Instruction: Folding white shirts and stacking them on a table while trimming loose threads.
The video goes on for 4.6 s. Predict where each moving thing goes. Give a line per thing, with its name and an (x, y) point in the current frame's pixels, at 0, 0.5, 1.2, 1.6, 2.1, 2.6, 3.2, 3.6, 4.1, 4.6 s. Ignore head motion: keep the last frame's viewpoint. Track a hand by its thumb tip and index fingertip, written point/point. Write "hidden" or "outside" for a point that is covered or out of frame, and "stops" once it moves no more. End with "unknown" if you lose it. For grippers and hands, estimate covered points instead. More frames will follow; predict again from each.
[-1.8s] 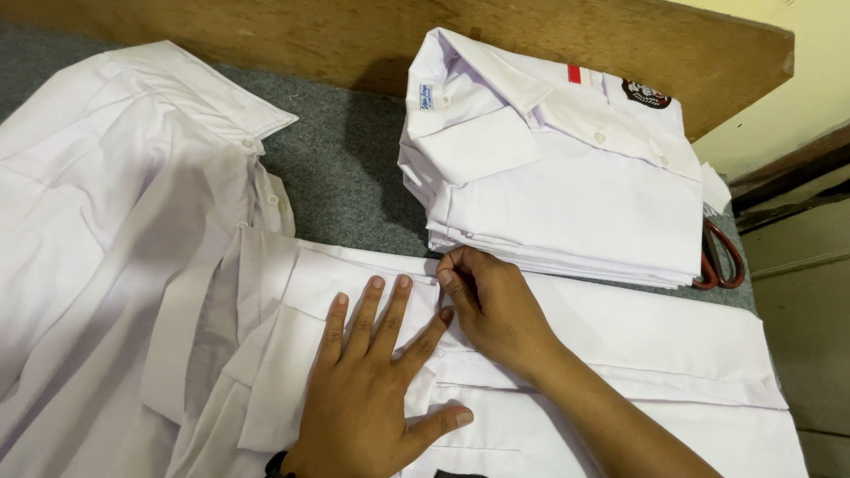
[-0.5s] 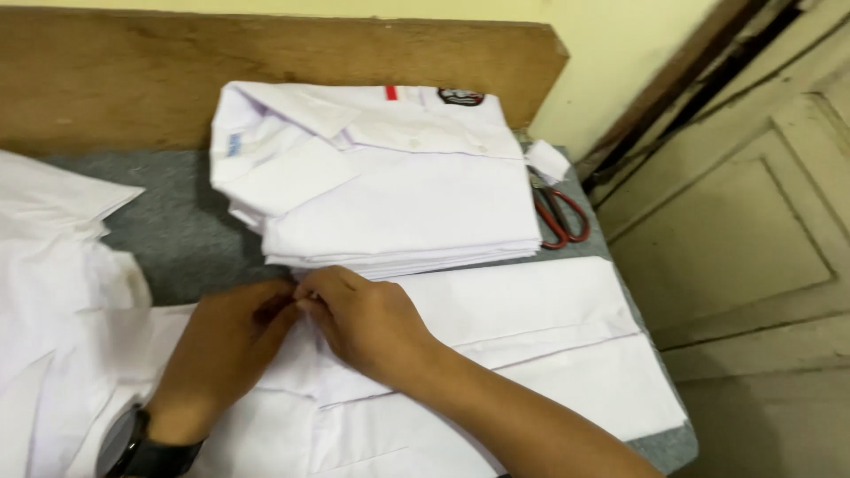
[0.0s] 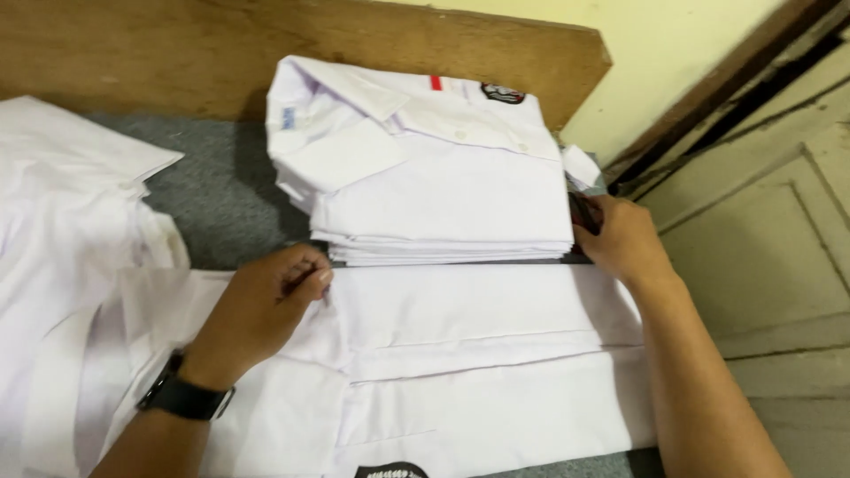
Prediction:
red-handled scissors: (584, 212) (621, 216) (435, 293) (387, 287) (372, 283) (363, 283) (365, 287) (492, 261) (598, 238) (588, 223)
left hand: (320, 279)/(321, 292) (319, 271)/(324, 282) (319, 267)/(323, 274) (316, 265)/(321, 273) (315, 262)/(319, 267) (319, 262)/(319, 272) (320, 263)/(323, 267) (283, 240)/(289, 247) (363, 311)/(363, 320) (354, 312)/(355, 306)
right hand: (574, 229)/(588, 216) (615, 233)/(641, 244) (447, 319)/(436, 286) (398, 310)/(387, 289) (383, 304)/(369, 282) (371, 306)/(362, 281) (380, 308)/(370, 278) (498, 296)/(494, 252) (588, 250)/(603, 238) (576, 235)/(593, 222)

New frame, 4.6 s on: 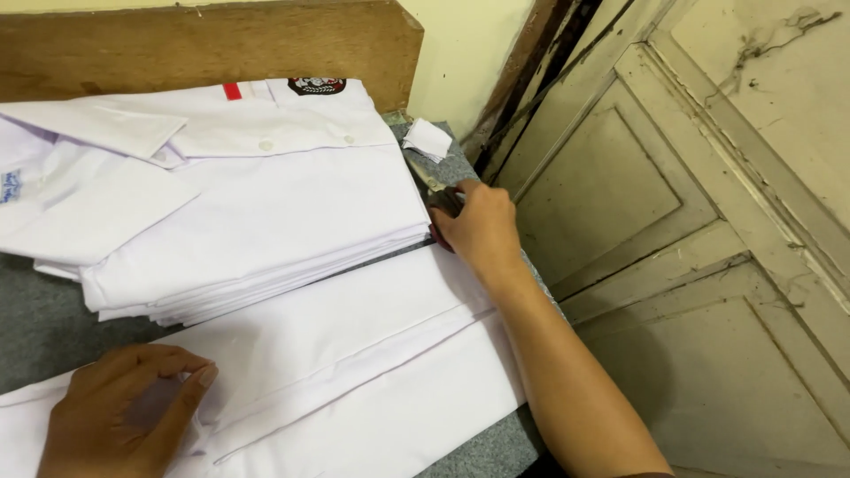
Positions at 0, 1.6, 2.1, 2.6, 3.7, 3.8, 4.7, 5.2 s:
red-handled scissors: (442, 198) (450, 227) stops
left hand: (202, 377)/(204, 369) (168, 370)/(180, 349) unknown
right hand: (437, 212)/(453, 194) (271, 347)/(274, 357) (598, 232)/(591, 228) (475, 270)/(475, 252) (185, 355)/(180, 362) (181, 357)/(174, 356) (131, 369)/(128, 360) (354, 276)/(362, 249)

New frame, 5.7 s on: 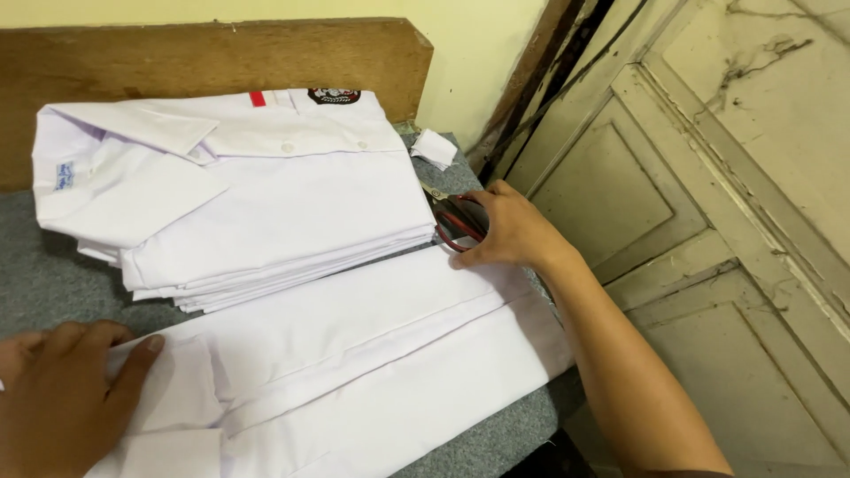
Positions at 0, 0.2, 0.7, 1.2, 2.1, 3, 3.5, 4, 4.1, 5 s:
red-handled scissors: (456, 216) (448, 208) (446, 196) stops
white uniform shirt with badge: (279, 398) (279, 398) (279, 398) (279, 398) (305, 404) (283, 390) (336, 380) (400, 373) (406, 372) (292, 434)
left hand: (151, 342)/(131, 346) (152, 341)/(134, 350) (137, 338)/(121, 313) outside/(158, 388) (191, 430)/(110, 372) (432, 411)/(405, 332) (450, 392)/(433, 330) (485, 369)/(470, 316) (490, 369)/(477, 315) (216, 401)/(265, 384)
right hand: (452, 267)/(469, 195) (441, 254)/(464, 182) (470, 230)/(485, 186) (487, 324)/(501, 268) (514, 278)/(513, 299) (508, 269)/(494, 259) (576, 255)/(561, 241) (624, 255)/(612, 259) (638, 248)/(623, 254) (301, 348)/(286, 302)

